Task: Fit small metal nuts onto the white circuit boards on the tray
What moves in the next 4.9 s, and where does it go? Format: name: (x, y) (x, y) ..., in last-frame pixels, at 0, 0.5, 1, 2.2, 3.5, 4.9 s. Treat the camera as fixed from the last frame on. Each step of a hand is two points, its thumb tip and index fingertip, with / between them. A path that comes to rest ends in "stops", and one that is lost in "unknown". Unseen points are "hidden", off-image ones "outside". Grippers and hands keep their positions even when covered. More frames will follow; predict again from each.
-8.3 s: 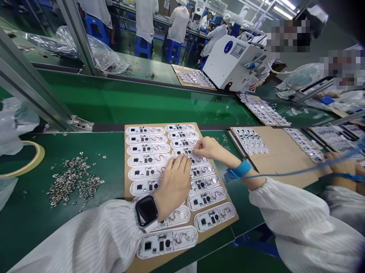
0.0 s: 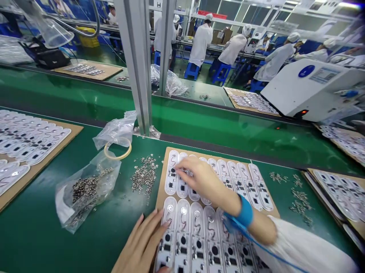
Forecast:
roll of yellowish masking tape: (117, 149) (117, 149) (117, 149) (117, 149) (140, 160) (191, 228)
small metal nut: hidden (157, 153) (165, 223) (174, 164) hidden hidden
left hand: (170, 259)/(173, 219) (161, 257)/(166, 222) (164, 214)/(160, 242) (178, 207)/(179, 188) (93, 172)/(104, 159) (163, 244)/(161, 251)
right hand: (179, 170)/(176, 171) (159, 156)/(157, 158) (162, 233)/(160, 220) (178, 163)/(177, 167) (143, 171)/(146, 174) unknown

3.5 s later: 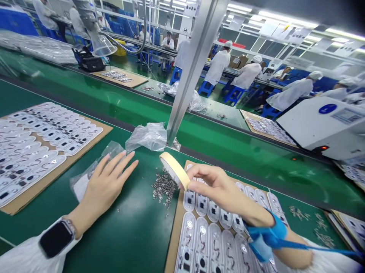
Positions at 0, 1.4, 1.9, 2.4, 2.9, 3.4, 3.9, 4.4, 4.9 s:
roll of yellowish masking tape: (175, 171) (226, 254) (225, 238) (239, 233) (238, 235) (251, 240) (256, 247) (249, 250) (207, 227)
short strip of masking tape: hidden hidden hidden hidden hidden hidden outside outside (192, 264)
left hand: (123, 173)/(135, 162) (203, 263)/(198, 269) (201, 272)/outside (129, 239)/(132, 205) outside/(199, 235) (202, 259)/(217, 265) outside/(215, 267) outside unknown

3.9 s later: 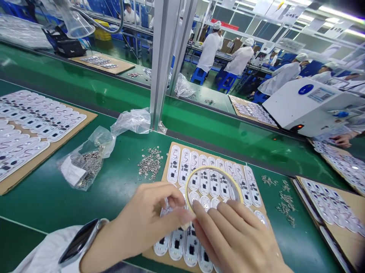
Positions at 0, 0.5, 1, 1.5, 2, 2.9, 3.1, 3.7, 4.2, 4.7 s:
roll of yellowish masking tape: (214, 194) (209, 197) (179, 186) (136, 218) stops
short strip of masking tape: (187, 221) (186, 215) (164, 212) (144, 210) (158, 219) (176, 254) (173, 255) outside (176, 267) outside
left hand: (187, 215)/(182, 213) (179, 220)/(180, 223) unknown
right hand: (202, 223)/(195, 208) (196, 222)/(195, 226) (170, 207)/(174, 223) (149, 215)/(149, 222) (156, 209)/(161, 215) (171, 245)/(182, 237) (170, 244)/(183, 236) (183, 252)/(192, 240) (179, 254)/(191, 246) (171, 261)/(187, 250)

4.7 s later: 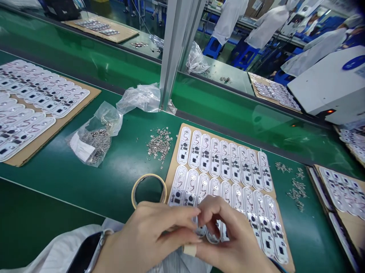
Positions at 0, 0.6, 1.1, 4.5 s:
roll of yellowish masking tape: (149, 194) (149, 194) (151, 191) (170, 194)
short strip of masking tape: (190, 249) (165, 233) (161, 212) hidden
left hand: (189, 231)/(199, 222) (146, 223)/(155, 211) (130, 201)/(134, 186) (155, 221)/(154, 218)
right hand: (187, 236)/(204, 228) (162, 234)/(162, 216) (161, 207)/(154, 210) unknown

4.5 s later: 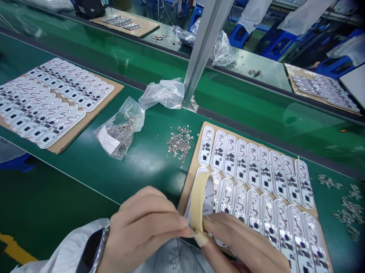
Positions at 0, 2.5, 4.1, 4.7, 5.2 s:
roll of yellowish masking tape: (202, 202) (209, 214) hidden (242, 207) (236, 210)
short strip of masking tape: hidden hidden hidden (225, 231) (215, 239)
left hand: (185, 229)/(188, 227) (191, 236)/(185, 238) (190, 236)/(184, 243) (168, 196)/(171, 203) (212, 226)/(205, 221)

